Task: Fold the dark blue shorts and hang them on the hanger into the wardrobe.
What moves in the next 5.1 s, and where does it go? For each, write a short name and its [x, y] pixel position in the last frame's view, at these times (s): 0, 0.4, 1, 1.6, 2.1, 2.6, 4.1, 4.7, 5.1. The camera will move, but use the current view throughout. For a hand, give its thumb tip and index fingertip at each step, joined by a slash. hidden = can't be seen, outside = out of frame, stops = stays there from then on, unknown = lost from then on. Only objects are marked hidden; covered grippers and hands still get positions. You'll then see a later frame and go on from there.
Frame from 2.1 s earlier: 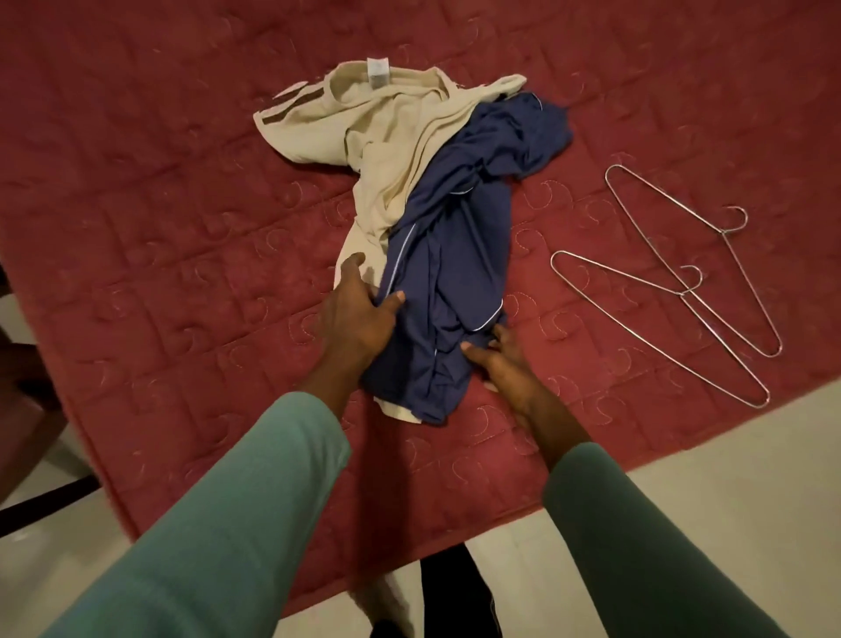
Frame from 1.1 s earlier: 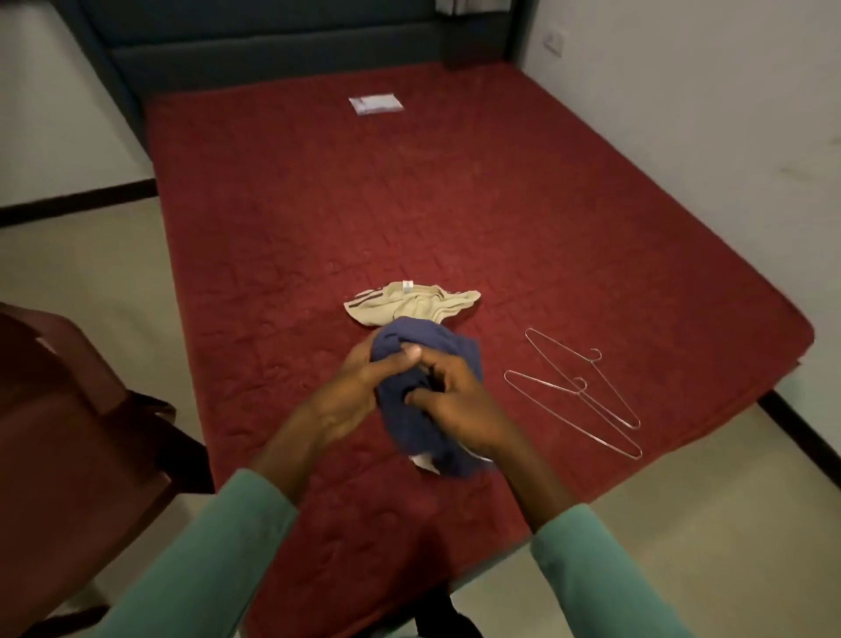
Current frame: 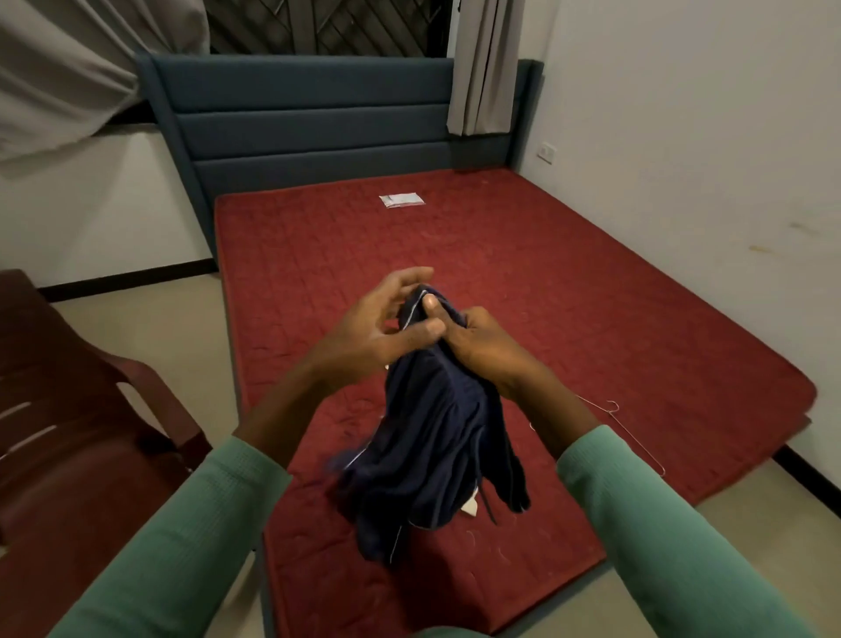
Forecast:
dark blue shorts: [431, 428] [418, 425] [423, 395] [501, 433] [588, 462] [580, 474] [631, 479] [658, 525] [631, 523]
left hand: [439, 331]/[435, 282] [414, 274]/[409, 267] [345, 324]/[348, 301] [409, 352]/[447, 316] [472, 410]/[503, 384] [518, 354]/[507, 360] [627, 464]/[602, 402] [688, 426]/[680, 417] [730, 426]/[712, 400]
right hand: [417, 300]/[437, 353] [431, 413]/[427, 370] [526, 319]/[534, 313] [611, 398]/[595, 377] [766, 360]/[724, 354] [664, 350]/[659, 352] [701, 373]/[678, 385] [781, 385]/[775, 371] [719, 443]/[711, 387]

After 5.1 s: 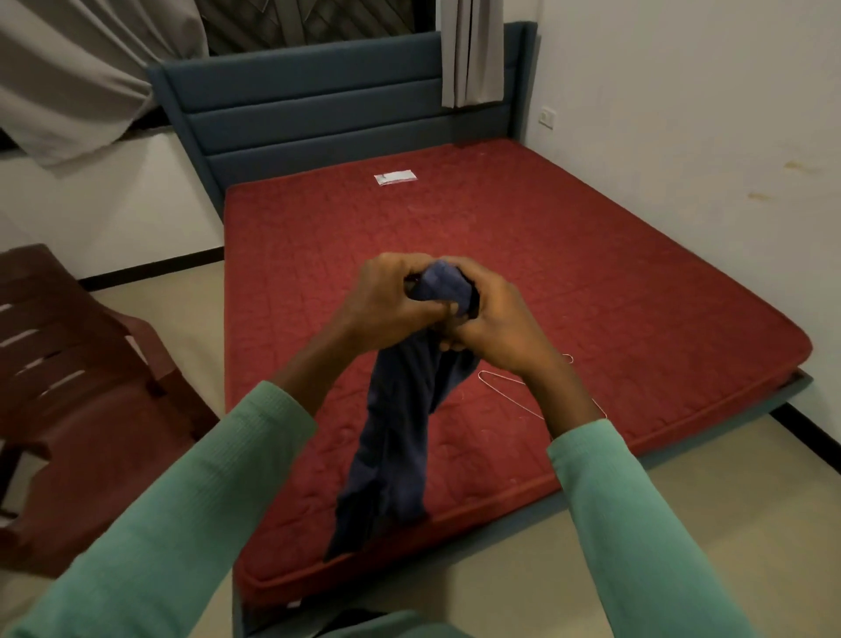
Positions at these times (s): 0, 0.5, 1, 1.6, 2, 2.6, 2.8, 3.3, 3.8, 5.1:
dark blue shorts: [401, 395] [435, 376] [479, 340] [555, 369] [536, 402] [431, 375] [430, 391] [428, 389] [421, 387] [445, 312]
left hand: [448, 302]/[444, 284] [402, 405]/[413, 439] [446, 375]/[443, 362] [467, 379]/[470, 388] [455, 412]/[439, 427] [389, 374]/[391, 370] [380, 382]/[380, 378] [384, 378]/[381, 378] [381, 379]/[377, 380] [386, 290]/[391, 274]
right hand: [447, 319]/[433, 270] [442, 285]/[450, 276] [515, 251]/[524, 239] [714, 302]/[723, 293] [584, 281]/[599, 251] [422, 303]/[423, 285] [438, 325]/[447, 324] [459, 375]/[470, 378] [454, 381]/[458, 381] [494, 278]/[494, 283]

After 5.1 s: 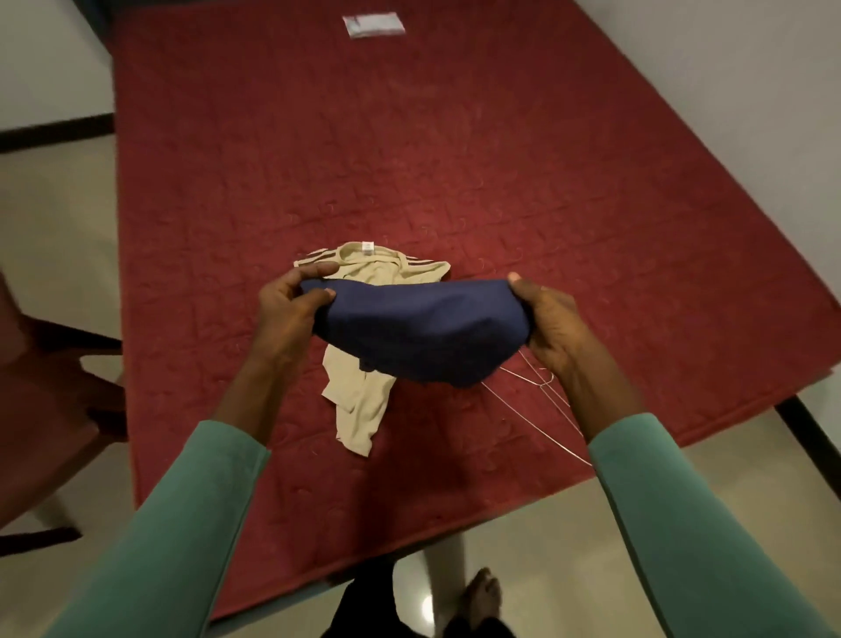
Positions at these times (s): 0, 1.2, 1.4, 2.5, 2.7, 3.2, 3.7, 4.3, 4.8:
dark blue shorts: [423, 329] [603, 493] [612, 514] [404, 362] stops
wire hanger: [545, 379] [545, 379] [545, 379] [545, 379] [545, 379] [545, 379] [503, 336] [466, 380] [455, 421]
wire hanger: [532, 408] [532, 408] [532, 408] [532, 408] [532, 408] [537, 391] [504, 382] stops
left hand: [327, 295]/[335, 269] [505, 521]/[511, 491] [540, 562]/[534, 555] [371, 344]/[365, 333] [426, 380]/[419, 364] [433, 392]/[418, 371] [434, 393]/[419, 372] [427, 396]/[425, 400] [395, 471]/[406, 453]
right hand: [507, 283]/[506, 290] [735, 459]/[729, 422] [731, 453]/[722, 430] [451, 319]/[454, 314] [500, 371]/[506, 364] [520, 359]/[525, 361] [507, 343]/[504, 340] [486, 401]/[486, 391] [477, 410]/[493, 403]

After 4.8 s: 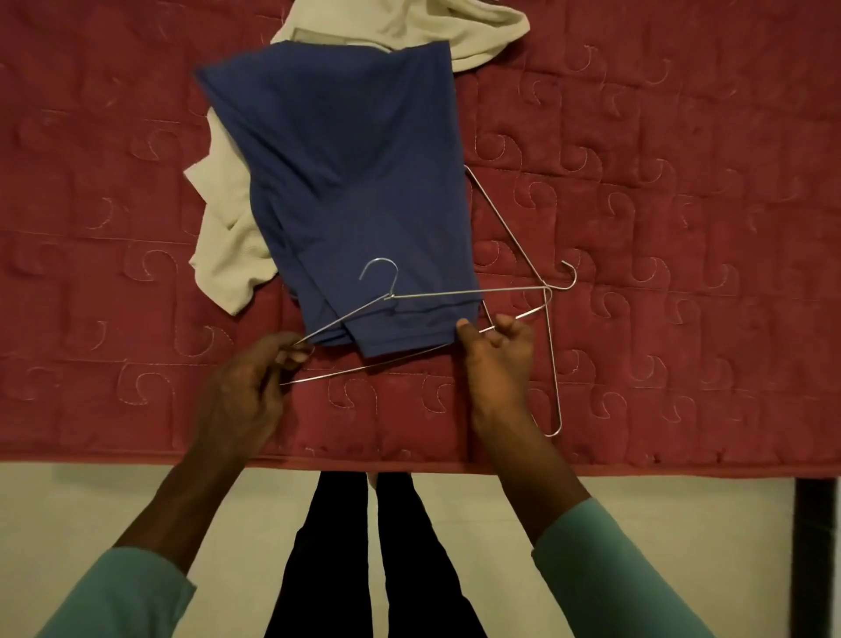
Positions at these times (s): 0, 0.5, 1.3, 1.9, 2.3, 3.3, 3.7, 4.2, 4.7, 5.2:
wire hanger: [405, 322] [415, 285] [393, 281] [397, 256] [403, 266] [321, 34] [313, 42] stops
left hand: [272, 357]/[301, 336] [278, 327]/[305, 305] [268, 324]/[292, 320] [273, 311]/[298, 312] [294, 313]/[316, 321] [189, 79]/[220, 87] [189, 69]/[186, 65] [289, 219]/[294, 240] [320, 248]/[322, 259] [295, 296]/[275, 285]
right hand: [454, 316]/[486, 315] [442, 308]/[462, 317] [446, 289]/[460, 292] [450, 256]/[447, 242] [384, 257]/[402, 248] [431, 302]/[430, 289] [458, 299]/[478, 298] [455, 197]/[453, 217] [433, 237]/[413, 229] [433, 252]/[434, 276]

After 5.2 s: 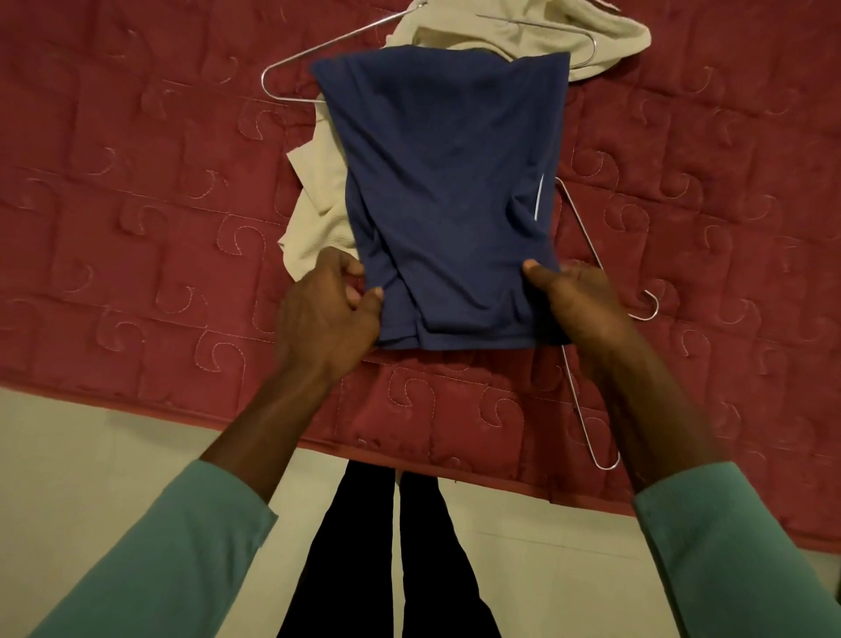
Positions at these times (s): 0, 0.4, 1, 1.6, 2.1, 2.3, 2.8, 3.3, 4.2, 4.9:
wire hanger: [427, 39] [427, 39] [427, 39] [427, 39] [427, 39] [427, 39] [438, 24] outside [425, 9] [415, 7]
left hand: [376, 289]/[358, 275] [412, 218]/[430, 238] [401, 211]/[400, 211] [392, 289]/[381, 292] [401, 265]/[361, 249] [466, 157]/[443, 137] [418, 3]/[389, 24] outside outside/[406, 28] outside/[332, 3]
right hand: [520, 264]/[519, 289] [535, 215]/[507, 215] [529, 222]/[516, 221] [529, 286]/[534, 276] [530, 289]/[547, 288] [520, 285]/[536, 281] [522, 291]/[529, 289] [529, 295]/[527, 290] [538, 246]/[544, 269] [536, 36]/[532, 82]

